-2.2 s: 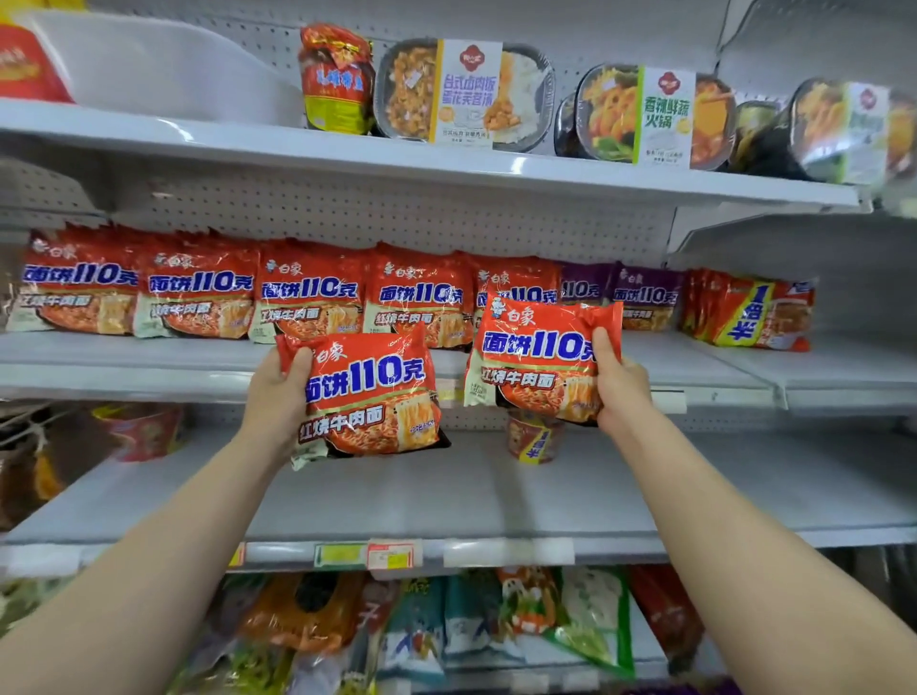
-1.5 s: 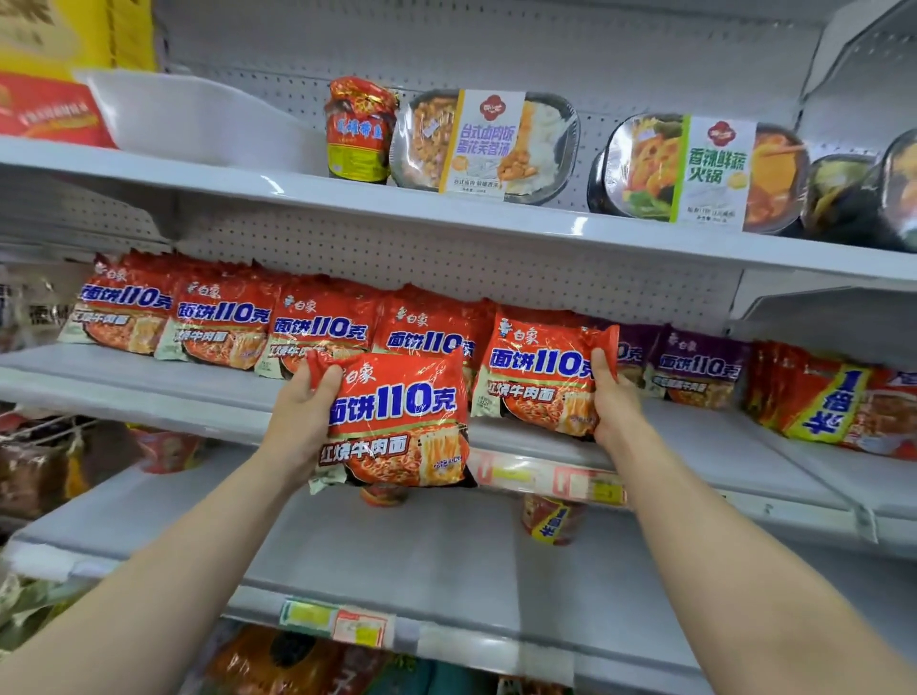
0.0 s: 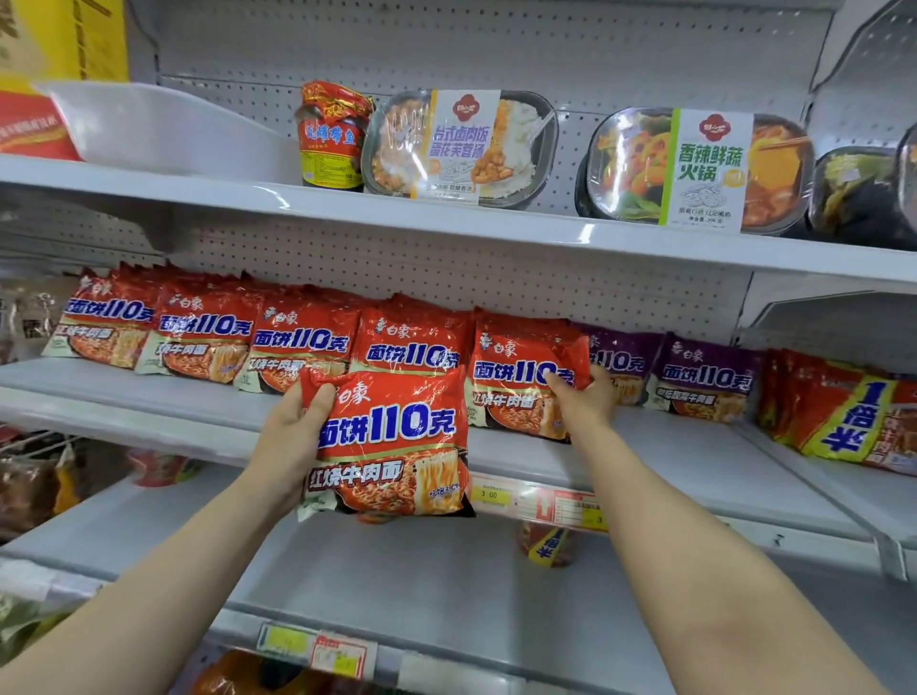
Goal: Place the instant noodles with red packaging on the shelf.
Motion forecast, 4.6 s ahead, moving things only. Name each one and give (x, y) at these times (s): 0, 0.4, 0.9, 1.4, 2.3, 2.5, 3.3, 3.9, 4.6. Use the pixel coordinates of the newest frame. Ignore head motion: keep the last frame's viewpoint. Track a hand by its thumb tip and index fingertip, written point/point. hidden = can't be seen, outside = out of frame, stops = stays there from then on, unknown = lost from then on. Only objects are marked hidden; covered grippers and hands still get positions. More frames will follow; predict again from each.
red instant noodle packet: (527, 377) (529, 374) (550, 380) stops
red instant noodle packet: (387, 441) (373, 448) (280, 428) (178, 415) (86, 379) (63, 340) outside (26, 306) (25, 309)
left hand: (334, 380)/(337, 377) (326, 388)/(330, 382) (253, 360)/(272, 363) (172, 332)/(190, 365) (49, 316)/(74, 350) (34, 302)/(61, 329) outside/(15, 315) (30, 332)/(26, 329) (24, 328)/(36, 322)
right hand: (548, 374)/(574, 366) (540, 364)/(557, 357) (383, 374)/(389, 382) (321, 373)/(314, 393) (237, 347)/(230, 376) (211, 328)/(198, 356) (110, 308)/(112, 314) (136, 312)/(136, 311) (130, 317)/(137, 313)

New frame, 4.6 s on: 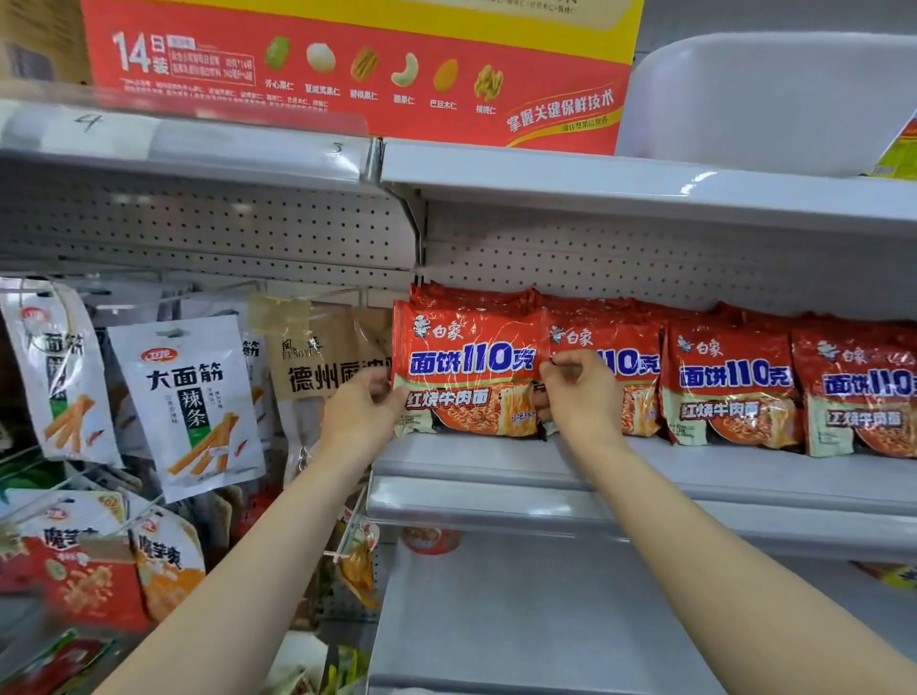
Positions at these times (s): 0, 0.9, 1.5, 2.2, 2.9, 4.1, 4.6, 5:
red instant noodle packet: (467, 367) (459, 361) (428, 374) stops
left hand: (402, 386)/(393, 373) (458, 387)/(434, 361) (720, 493)/(678, 482) outside outside outside outside outside
right hand: (549, 362)/(554, 356) (503, 414)/(499, 388) (777, 494)/(760, 471) outside outside outside outside outside

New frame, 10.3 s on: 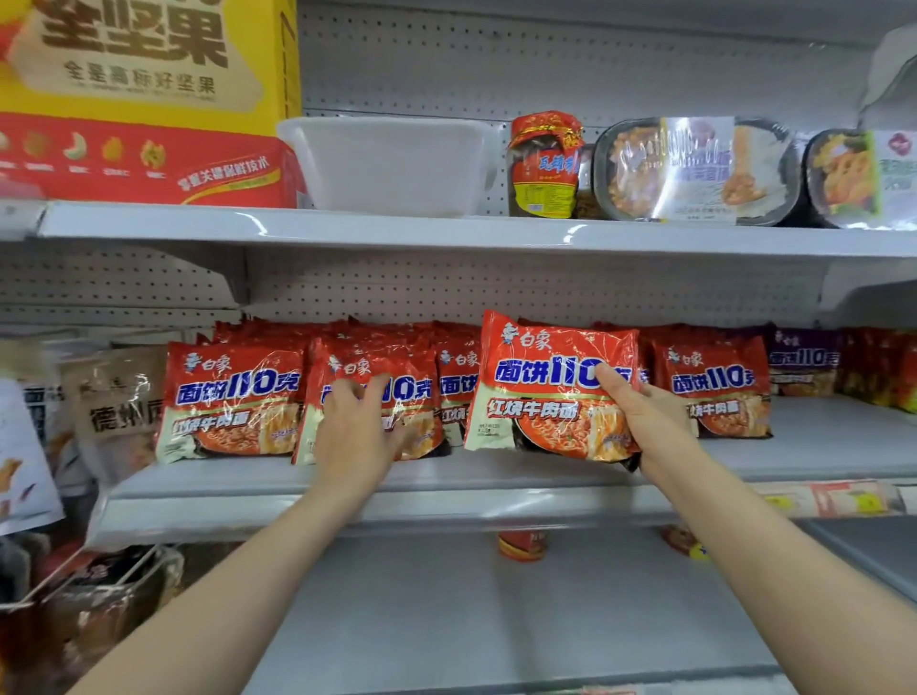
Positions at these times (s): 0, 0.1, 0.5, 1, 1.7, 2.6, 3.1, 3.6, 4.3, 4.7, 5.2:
red instant noodle packet: (555, 390) (545, 391) (531, 390) (499, 397) (494, 398) (493, 395) (490, 396) (491, 393) stops
left hand: (419, 428)/(383, 371) (424, 436)/(385, 377) (410, 425)/(373, 375) (438, 368)/(443, 376) (428, 377)/(435, 382) (452, 390)/(429, 378) (474, 417)/(451, 395) (496, 421)/(467, 409) (579, 429)/(555, 429) (719, 551)/(709, 563) outside
right hand: (593, 365)/(602, 378) (584, 366)/(592, 380) (567, 367)/(575, 378) (557, 369)/(552, 385) (563, 384)/(567, 393) (556, 394)/(559, 396) (549, 395)/(555, 388) (536, 408)/(539, 401) (610, 418)/(599, 410) (761, 540)/(755, 549) outside

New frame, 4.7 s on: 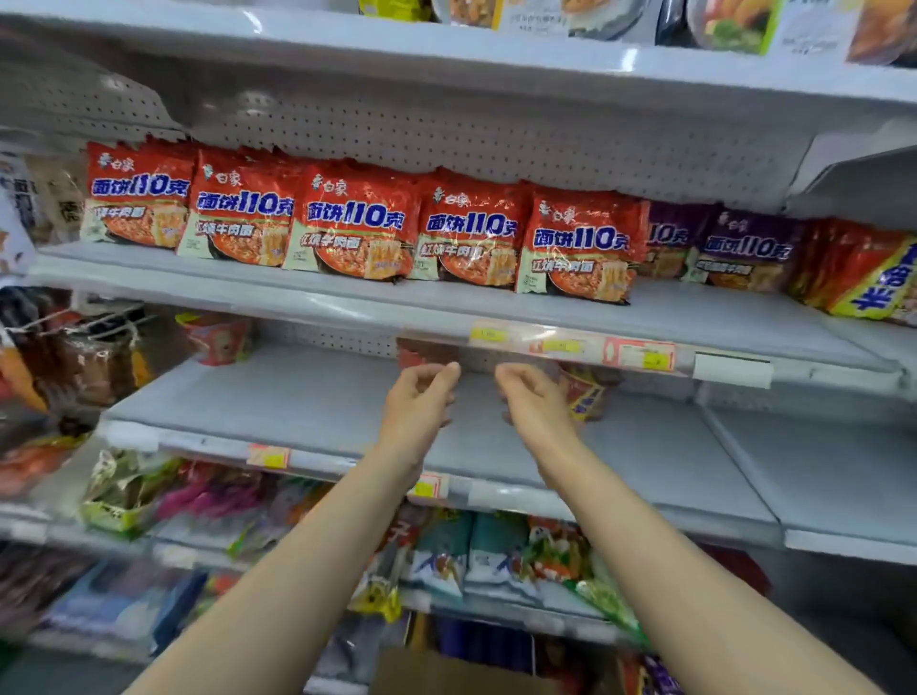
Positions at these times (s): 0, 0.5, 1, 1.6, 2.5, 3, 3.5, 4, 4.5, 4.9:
red instant noodle packet: hidden outside outside outside outside outside outside outside (387, 687) (403, 570)
red instant noodle packet: hidden outside outside outside outside outside outside outside outside (569, 601)
left hand: (454, 364)/(451, 375) (490, 532)/(485, 548) (463, 669)/(459, 684) outside outside outside outside outside (366, 686)/(359, 688) (370, 562)/(369, 567)
right hand: (499, 364)/(491, 371) (553, 540)/(542, 554) (537, 680)/outside outside outside outside outside outside outside (590, 595)/(587, 588)

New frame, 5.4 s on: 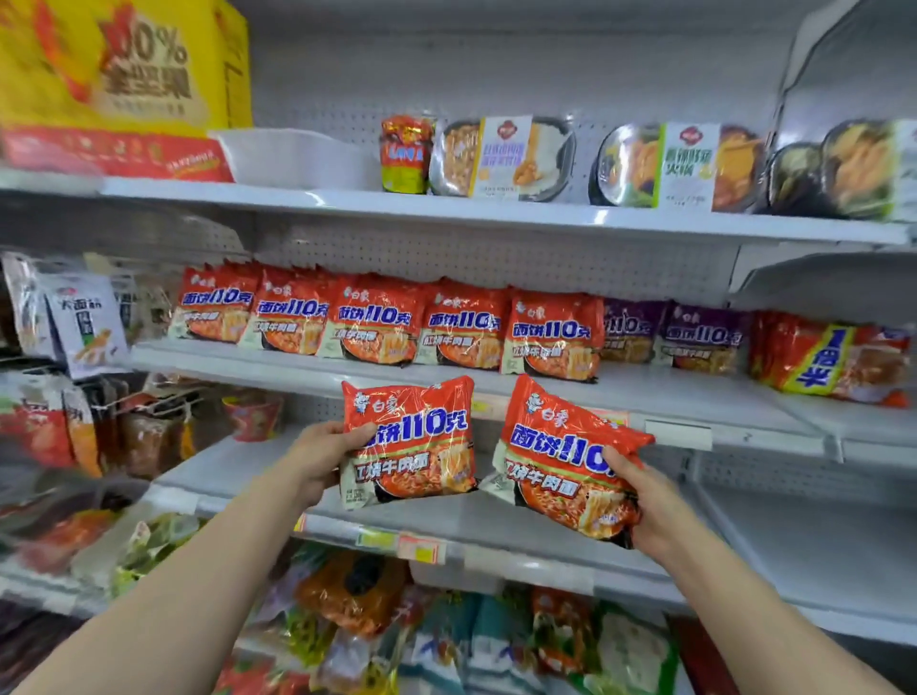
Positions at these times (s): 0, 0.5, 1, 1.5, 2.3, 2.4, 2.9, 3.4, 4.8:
red instant noodle packet: (408, 440) (431, 355) (450, 321) (454, 317) stops
red instant noodle packet: (569, 461) (575, 378) (571, 353) (575, 357) (583, 345) (581, 349) (564, 348) (568, 345) (566, 323)
left hand: (379, 432)/(372, 438) (404, 343)/(396, 345) (432, 306)/(416, 303) (436, 305)/(423, 304) (479, 348)/(453, 330) (477, 346)/(450, 328) (529, 322)/(525, 326) (522, 319)/(524, 333) (511, 290)/(510, 304)
right hand: (598, 455)/(593, 457) (605, 368)/(599, 372) (603, 343)/(606, 350) (608, 348)/(611, 353) (616, 336)/(615, 342) (614, 339)/(611, 344) (601, 333)/(603, 340) (628, 321)/(628, 336) (631, 307)/(623, 323)

